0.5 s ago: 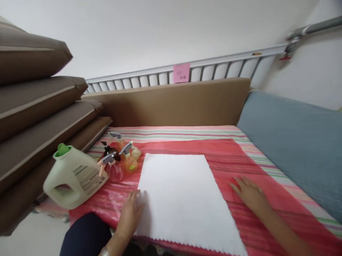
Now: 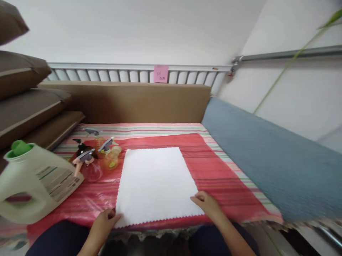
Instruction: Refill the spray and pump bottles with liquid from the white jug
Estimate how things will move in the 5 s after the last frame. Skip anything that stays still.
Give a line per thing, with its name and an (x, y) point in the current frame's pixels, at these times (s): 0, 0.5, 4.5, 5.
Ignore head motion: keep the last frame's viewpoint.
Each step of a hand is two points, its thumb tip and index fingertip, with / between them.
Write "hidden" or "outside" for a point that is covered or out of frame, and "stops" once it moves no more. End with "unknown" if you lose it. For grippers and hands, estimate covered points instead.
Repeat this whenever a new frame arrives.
white detergent jug with green spout: (38, 183) (38, 183) (173, 175) (208, 165)
right hand: (193, 197)/(197, 199) (198, 201)/(204, 205) (164, 176)/(163, 182) (206, 175)/(212, 189)

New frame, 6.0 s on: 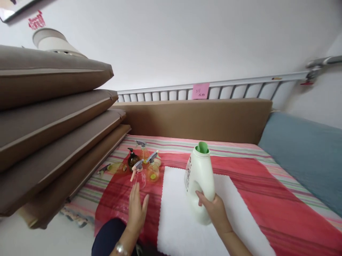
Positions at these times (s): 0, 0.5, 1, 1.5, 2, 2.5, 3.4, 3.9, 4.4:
clear pink spray bottle body: (141, 179) (140, 179) (148, 204) (191, 250) outside outside (188, 235) (170, 239) (165, 227)
gray and pink trigger spray head: (137, 166) (136, 166) (126, 179) (157, 212) (151, 216) (145, 211) (152, 210) (141, 221) (142, 215)
left hand: (145, 196)/(140, 184) (142, 170)/(135, 166) (140, 187)/(141, 181) (165, 208)/(167, 202) (159, 207)/(162, 205) (148, 199)/(154, 199) (167, 208)/(166, 193) (162, 220)/(155, 202) (161, 212)/(154, 200)
right hand: (196, 192)/(201, 201) (205, 204)/(207, 196) unknown

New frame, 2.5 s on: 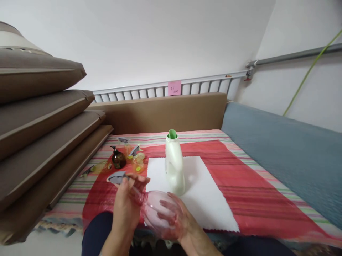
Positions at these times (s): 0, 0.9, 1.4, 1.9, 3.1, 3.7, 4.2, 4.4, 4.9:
white detergent jug with green spout: (175, 164) (175, 164) (175, 164) (174, 165) (224, 197) (222, 197) (218, 195) (215, 190) (213, 188)
clear pink spray bottle body: (162, 213) (161, 199) (149, 206) (146, 199) (159, 192) (157, 187) stops
gray and pink trigger spray head: (120, 178) (130, 184) (121, 195) (123, 192) (152, 179) (146, 173) (151, 173) stops
left hand: (125, 176)/(132, 177) (145, 184)/(145, 175) (142, 194)/(137, 184) (142, 189)/(136, 183) (163, 184)/(163, 180) (159, 176)/(158, 172) (162, 178)/(161, 175) stops
right hand: (179, 209)/(169, 195) (175, 200)/(167, 186) (167, 200)/(161, 198) (175, 169)/(177, 170) (220, 189)/(219, 182) (213, 183)/(213, 177) (208, 185)/(209, 177) (204, 181)/(203, 173) (202, 179)/(201, 171)

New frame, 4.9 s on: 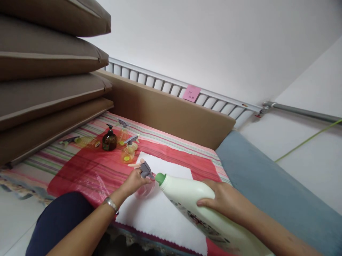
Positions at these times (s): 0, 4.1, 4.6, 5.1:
white detergent jug with green spout: (206, 211) (207, 203) stops
right hand: (200, 199)/(199, 189) (197, 190)/(199, 180) stops

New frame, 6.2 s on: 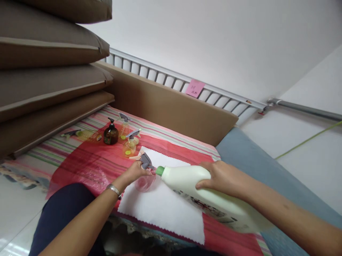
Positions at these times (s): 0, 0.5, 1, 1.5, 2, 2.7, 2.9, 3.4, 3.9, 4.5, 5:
white detergent jug with green spout: (208, 196) (208, 195) (208, 195) (208, 194) (208, 194) (208, 194) (208, 195) (208, 196) (202, 206) (202, 177) (190, 155)
right hand: (198, 184)/(199, 174) (198, 184)/(199, 174) (198, 183)/(200, 174) (197, 183)/(199, 174) (197, 183)/(199, 173) (197, 183)/(199, 173) (197, 183)/(199, 173) (197, 182)/(199, 173) (197, 192)/(197, 185) (209, 180)/(211, 186) (189, 156)/(192, 163)

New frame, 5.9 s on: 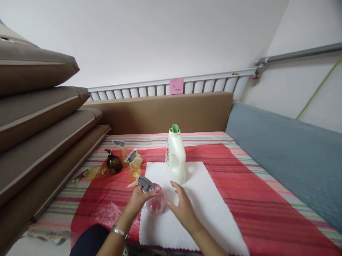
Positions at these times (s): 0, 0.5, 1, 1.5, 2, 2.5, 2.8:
clear pink spray bottle body: (156, 201) (153, 198) (153, 196) (153, 198) (152, 201) (146, 228) (149, 246)
gray and pink trigger spray head: (144, 183) (114, 170) (133, 158) (143, 179) (137, 176) (122, 176) (118, 181)
left hand: (157, 192)/(155, 187) (134, 172)/(132, 170) (152, 162)/(149, 164) (156, 181)/(155, 185) (146, 181)/(149, 182) (127, 185)/(138, 182) (123, 191)/(134, 187)
right hand: (170, 197)/(173, 181) (150, 208)/(155, 184) (149, 208)/(154, 184) (148, 211)/(154, 182) (150, 215)/(152, 183) (147, 238)/(147, 194) (158, 252)/(147, 203)

